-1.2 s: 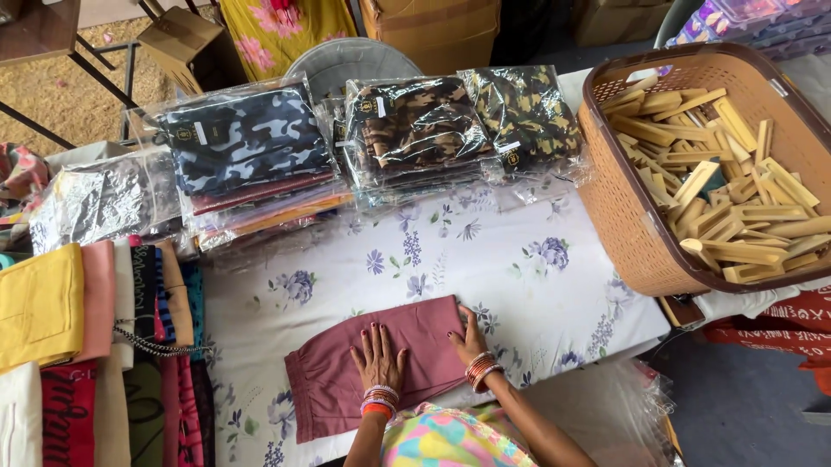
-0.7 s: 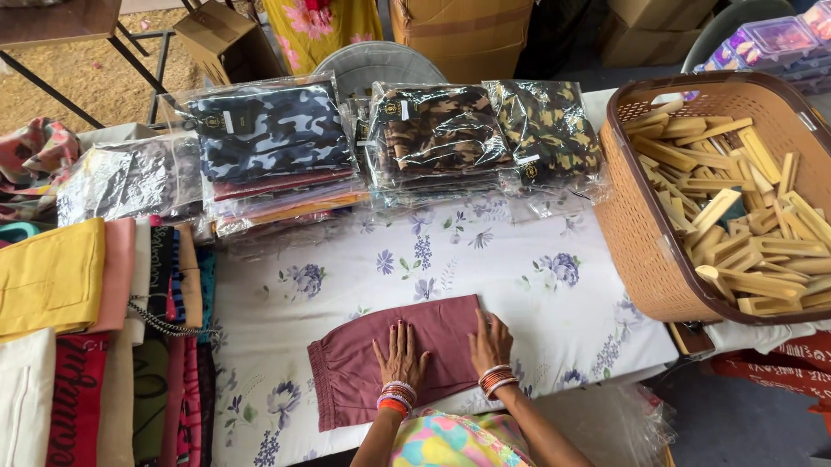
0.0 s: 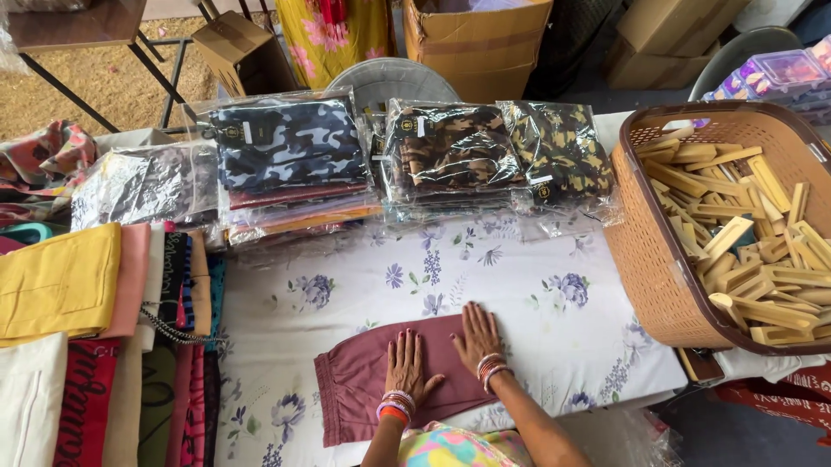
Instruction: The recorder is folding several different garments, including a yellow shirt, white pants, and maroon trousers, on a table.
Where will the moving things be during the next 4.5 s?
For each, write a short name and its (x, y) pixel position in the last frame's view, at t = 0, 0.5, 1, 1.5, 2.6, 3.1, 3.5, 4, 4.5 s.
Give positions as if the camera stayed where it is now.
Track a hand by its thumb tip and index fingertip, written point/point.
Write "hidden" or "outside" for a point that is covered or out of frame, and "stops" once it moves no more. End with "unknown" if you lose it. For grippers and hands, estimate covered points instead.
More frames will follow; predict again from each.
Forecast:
maroon trousers: (405, 376) (405, 376) (405, 376) (405, 376) (400, 371) (392, 363) (362, 373) (349, 374) (349, 378)
left hand: (443, 376)/(417, 336) (432, 393)/(409, 342) (455, 363)/(430, 328) (428, 375)/(408, 342) (387, 369)/(395, 357) (386, 379)/(401, 372) (386, 403)/(403, 399) (370, 441)/(382, 441) (329, 401)/(301, 390)
right hand: (450, 338)/(462, 307) (481, 358)/(497, 329) (464, 358)/(481, 330) (474, 338)/(492, 309) (478, 361)/(495, 339) (448, 350)/(453, 335) (362, 374)/(368, 351) (338, 393)/(338, 374) (380, 371)/(399, 339)

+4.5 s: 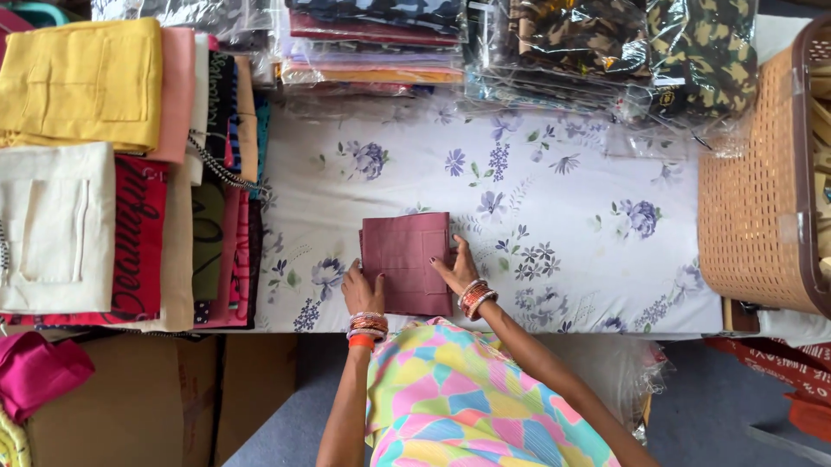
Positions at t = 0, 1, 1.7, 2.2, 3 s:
maroon trousers: (406, 263) (498, 256) stops
left hand: (381, 277)/(356, 261) (496, 256)/(495, 224) (486, 250)/(467, 215) (473, 301)/(473, 267) (490, 240)/(478, 206)
right hand: (435, 261)/(459, 233) (515, 246)/(535, 216) (500, 243)/(520, 211) (508, 306)/(518, 273) (503, 233)/(518, 202)

